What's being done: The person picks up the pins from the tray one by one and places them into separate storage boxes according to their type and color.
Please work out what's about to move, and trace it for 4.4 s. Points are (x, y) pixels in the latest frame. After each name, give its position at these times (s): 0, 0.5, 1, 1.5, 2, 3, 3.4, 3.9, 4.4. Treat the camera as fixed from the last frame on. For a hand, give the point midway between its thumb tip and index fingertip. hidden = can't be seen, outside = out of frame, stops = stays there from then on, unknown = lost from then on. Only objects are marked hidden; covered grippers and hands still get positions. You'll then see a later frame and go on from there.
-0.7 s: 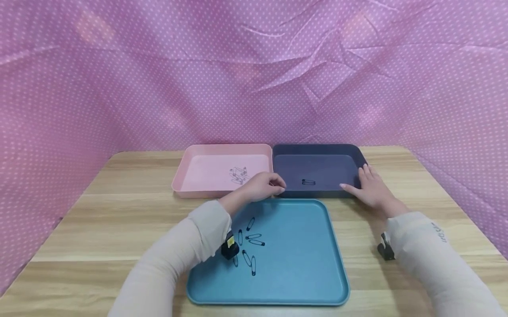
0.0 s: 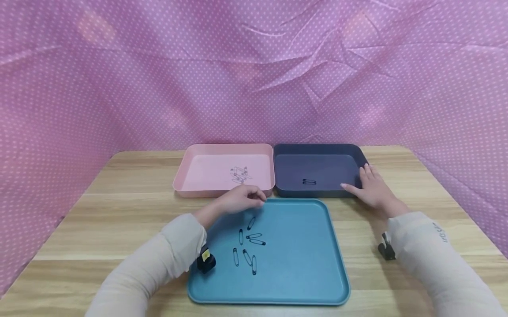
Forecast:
left hand: (261, 202) (250, 215) (241, 226) (238, 233) (236, 230) (264, 193) (278, 179) (291, 166) (295, 166)

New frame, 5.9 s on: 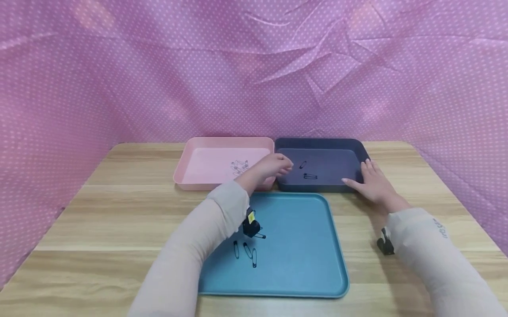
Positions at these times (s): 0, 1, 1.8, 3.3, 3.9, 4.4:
black safety pin: (236, 249) (236, 249) (236, 249) (240, 246) (248, 231) (271, 207)
left hand: (288, 164) (260, 186) (244, 220) (235, 243) (241, 227) (264, 206)

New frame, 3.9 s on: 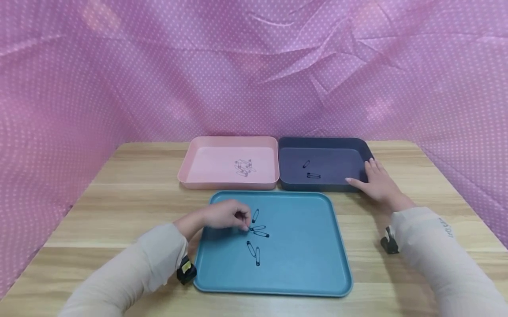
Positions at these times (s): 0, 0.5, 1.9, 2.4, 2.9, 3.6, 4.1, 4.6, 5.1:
black safety pin: (251, 231) (273, 208) (307, 167) stops
left hand: (244, 227) (266, 206) (297, 165) (302, 163) (301, 167) (300, 163) (280, 165) (268, 180) (257, 192)

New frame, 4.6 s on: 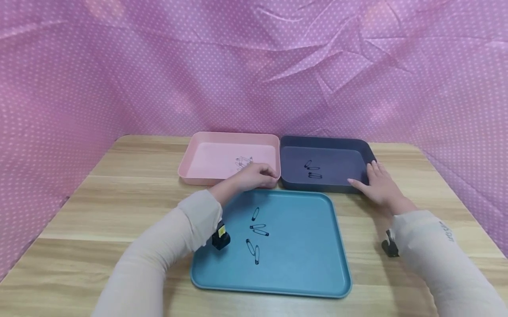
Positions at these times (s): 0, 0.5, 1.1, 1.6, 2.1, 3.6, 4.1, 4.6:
black safety pin: (256, 214) (256, 214) (256, 214) (256, 214) (258, 215) hidden hidden (310, 167)
left hand: (274, 178) (262, 191) (254, 203) (250, 214) (248, 217) (274, 181) (288, 165) (302, 162)

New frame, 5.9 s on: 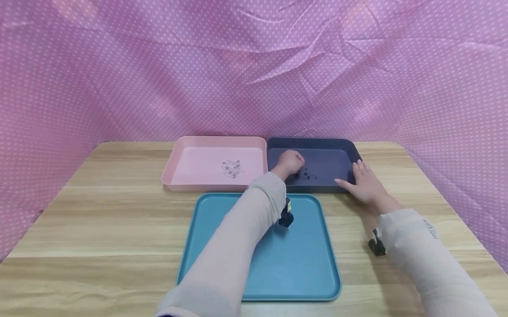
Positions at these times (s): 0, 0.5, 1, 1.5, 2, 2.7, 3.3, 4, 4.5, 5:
black safety pin: (246, 231) (246, 231) (246, 231) (246, 231) (246, 231) (246, 231) (246, 230) (255, 211) hidden hidden
left hand: (297, 165) (291, 164) (277, 172) (263, 184) (252, 208) (239, 224) (240, 229) (248, 211) (266, 188) (276, 171)

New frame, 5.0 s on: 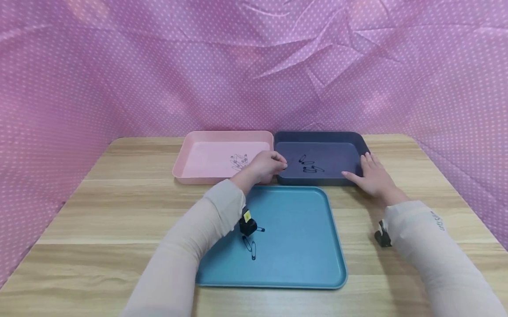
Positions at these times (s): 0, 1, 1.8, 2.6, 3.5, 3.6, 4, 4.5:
left hand: (283, 166) (302, 161) (302, 164) (299, 160) (272, 178) (270, 181) (259, 194) (253, 208)

